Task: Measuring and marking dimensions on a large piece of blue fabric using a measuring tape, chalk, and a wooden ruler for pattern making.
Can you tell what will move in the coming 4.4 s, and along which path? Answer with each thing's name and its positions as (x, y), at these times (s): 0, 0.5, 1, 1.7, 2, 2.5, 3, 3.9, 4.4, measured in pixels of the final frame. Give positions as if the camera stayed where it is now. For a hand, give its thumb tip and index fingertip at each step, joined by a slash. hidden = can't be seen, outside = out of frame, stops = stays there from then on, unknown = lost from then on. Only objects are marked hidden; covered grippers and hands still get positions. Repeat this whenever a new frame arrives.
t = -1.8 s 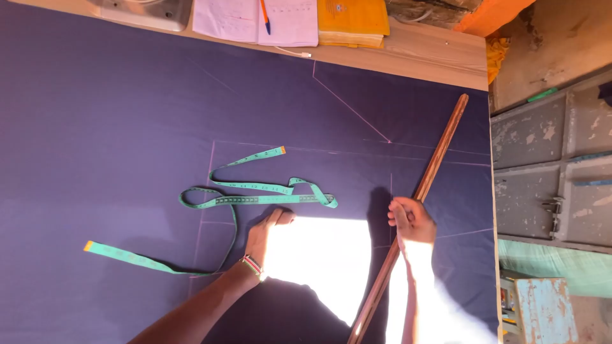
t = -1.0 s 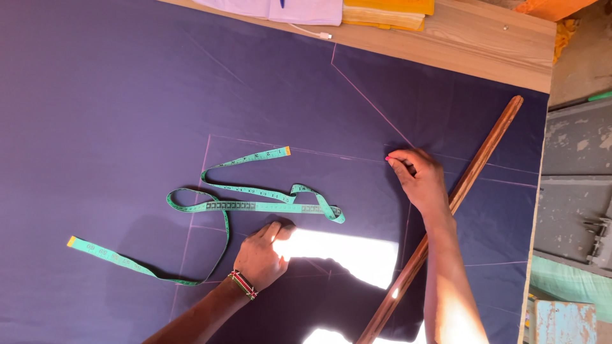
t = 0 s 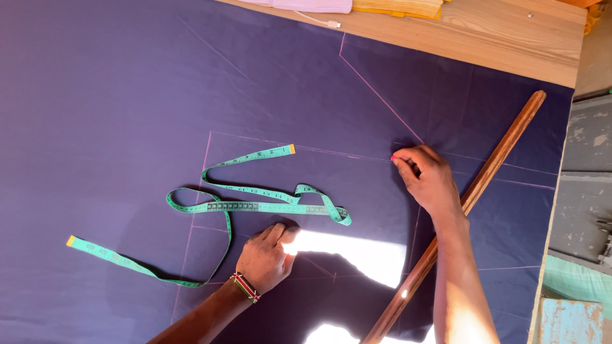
green measuring tape: (237, 205) (237, 205) (237, 205) (237, 205) (237, 205) (237, 205) (237, 205) (268, 200) (257, 191)
small pink tailor's chalk: (393, 159) (406, 156) (392, 158) (396, 151) (420, 137) (409, 141) (449, 155) hidden hidden
left hand: (287, 250)/(297, 229) (285, 248)/(297, 229) (290, 243)/(297, 231) (294, 236)/(297, 229) (294, 236)/(298, 229) (294, 236)/(298, 228) (292, 237)/(298, 227) (260, 161)/(255, 155) (273, 146)/(270, 137)
right hand: (396, 161)/(395, 158) (410, 159)/(410, 155) (396, 161)/(394, 157) (400, 154)/(399, 150) (424, 138)/(424, 136) (412, 143)/(412, 140) (451, 160)/(450, 159) (300, 253)/(307, 242) (284, 250)/(287, 233)

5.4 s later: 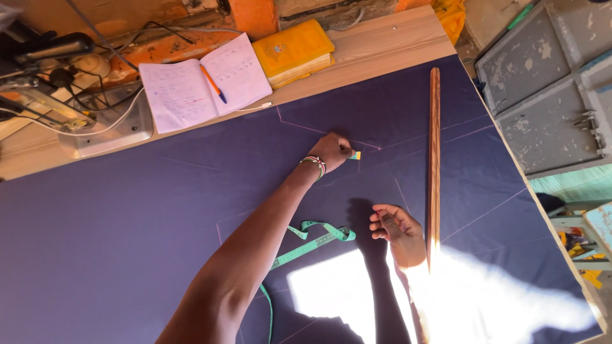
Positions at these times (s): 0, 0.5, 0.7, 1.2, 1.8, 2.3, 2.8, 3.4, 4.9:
green measuring tape: (298, 251) (301, 251) (301, 251) (304, 250) (304, 249) (304, 251) (300, 199) (262, 192) (259, 190)
left hand: (350, 152)/(353, 155) (356, 149)/(355, 149) (356, 147)/(357, 149) (358, 144)/(359, 146) (362, 142)/(361, 145) (361, 141)/(360, 144) (276, 133)/(275, 132) (257, 119)/(261, 118) (253, 112)/(256, 111)
right hand: (383, 213)/(375, 206) (377, 194)/(370, 190) (373, 186)/(367, 185) (370, 171)/(365, 164) (370, 161)/(368, 147) (367, 163)/(366, 149) (364, 164)/(365, 151) (368, 163)/(366, 147) (363, 167)/(363, 149)

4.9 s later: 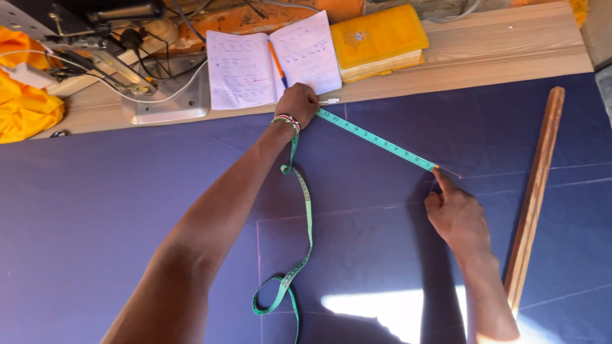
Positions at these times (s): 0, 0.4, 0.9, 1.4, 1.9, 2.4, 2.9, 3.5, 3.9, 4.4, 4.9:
green measuring tape: (306, 193) (310, 195) (307, 180) (307, 180) (309, 211) (312, 217) (311, 216) (233, 201) (206, 197) (201, 197) (205, 193)
left hand: (315, 106)/(319, 105) (345, 106)/(347, 98) (418, 171)/(418, 166) (422, 168)/(429, 159) (372, 157)/(371, 146) (368, 167)/(367, 158) (351, 178)/(352, 171) (198, 209)/(197, 214) (171, 201)/(169, 203) (169, 201)/(168, 201) (167, 196)/(165, 199)
right hand: (434, 196)/(438, 173) (436, 198)/(438, 175) (443, 201)/(441, 177) (443, 197)/(443, 170) (446, 201)/(442, 177) (451, 198)/(444, 177) (454, 201)/(443, 177) (448, 204)/(441, 178) (454, 203)/(449, 173) (457, 202)/(446, 176) (464, 202)/(456, 174)

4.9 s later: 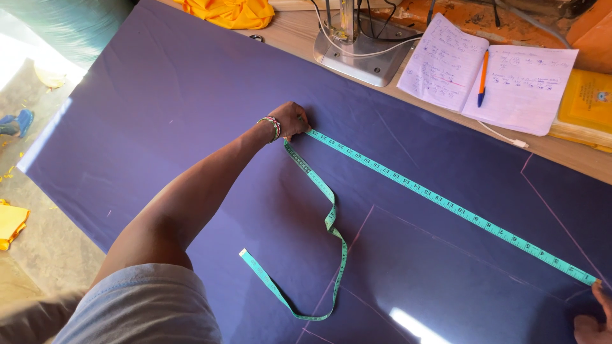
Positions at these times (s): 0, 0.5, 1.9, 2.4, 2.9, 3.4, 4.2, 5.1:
green measuring tape: (335, 145) (366, 159) (399, 164) (423, 176) (428, 178) (410, 170) (414, 173) (376, 154)
left hand: (309, 130)/(306, 130) (318, 130)/(311, 109) (571, 257)/(578, 259) (583, 256)/(594, 256) (581, 253)/(594, 255) (583, 252)/(586, 258) (573, 242)/(580, 248) (571, 241)/(569, 240)
right hand: (582, 317)/(594, 285) (596, 319)/(601, 285) outside outside outside (608, 274)/(608, 274) outside (597, 267)/(605, 268)

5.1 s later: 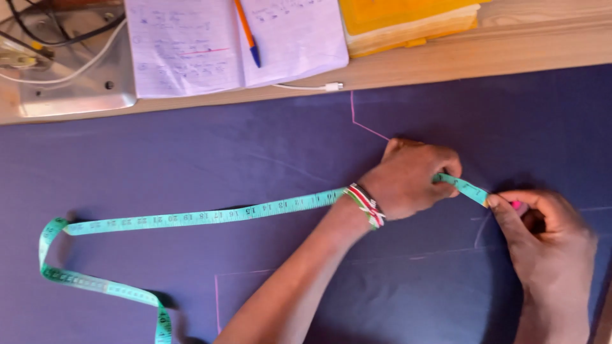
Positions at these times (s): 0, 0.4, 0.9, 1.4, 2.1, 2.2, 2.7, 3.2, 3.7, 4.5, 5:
green measuring tape: (182, 219) (167, 196) (175, 163) (179, 163) (185, 161) (194, 155) (192, 158) (188, 161) (192, 160) stops
small pink tailor's chalk: (516, 204) (521, 207) (522, 208) (524, 207) (546, 208) (542, 207) (529, 209) (535, 210) (540, 213) (554, 209) (557, 215)
left hand: (454, 189)/(451, 188) (343, 140)/(341, 144) (317, 112)/(321, 111) (313, 109)/(324, 107) (320, 109)/(329, 104) (322, 106)/(331, 104) (323, 108)/(330, 104) (323, 110)/(331, 107) (331, 112)/(333, 109) (330, 107)/(334, 105) (326, 111)/(331, 104)
right hand: (493, 199)/(501, 195) (496, 199)/(504, 198) (497, 201)/(504, 199) (499, 199)/(504, 202) (526, 204)/(527, 201) (521, 199)/(522, 201) (502, 201)/(512, 204) (508, 203)/(522, 205) (511, 207)/(526, 210) (536, 201)/(532, 203) (539, 202)/(523, 204)

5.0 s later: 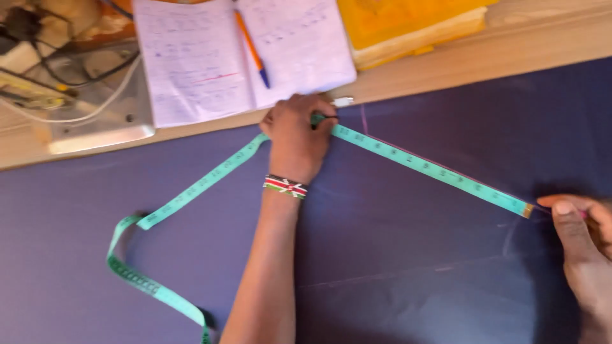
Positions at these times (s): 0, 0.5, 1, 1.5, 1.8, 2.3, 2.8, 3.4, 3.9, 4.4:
green measuring tape: (208, 180) (206, 180) (207, 179) (205, 180) (203, 181) (215, 174) (212, 175) (203, 178) (186, 197) outside
small pink tailor's chalk: (582, 214) (576, 212) (577, 213) (576, 212) (574, 213) (575, 213) (576, 213) (581, 211) (572, 207) (404, 177)
left hand: (332, 123)/(336, 117) (331, 120)/(334, 118) (329, 119)/(328, 116) (325, 119)/(325, 117) (327, 121)/(327, 113) (323, 119)/(325, 115) (323, 122)/(326, 114) (323, 117)/(325, 113) (302, 160)/(310, 162) outside
right hand: (561, 202)/(544, 203) (528, 200)/(535, 205) (533, 201)/(536, 202) (530, 201)/(534, 201) (528, 203)/(540, 200) (583, 192)/(557, 199) (532, 205)/(542, 200) (531, 196)/(539, 198) (528, 201)/(536, 196) (405, 190)/(396, 192)

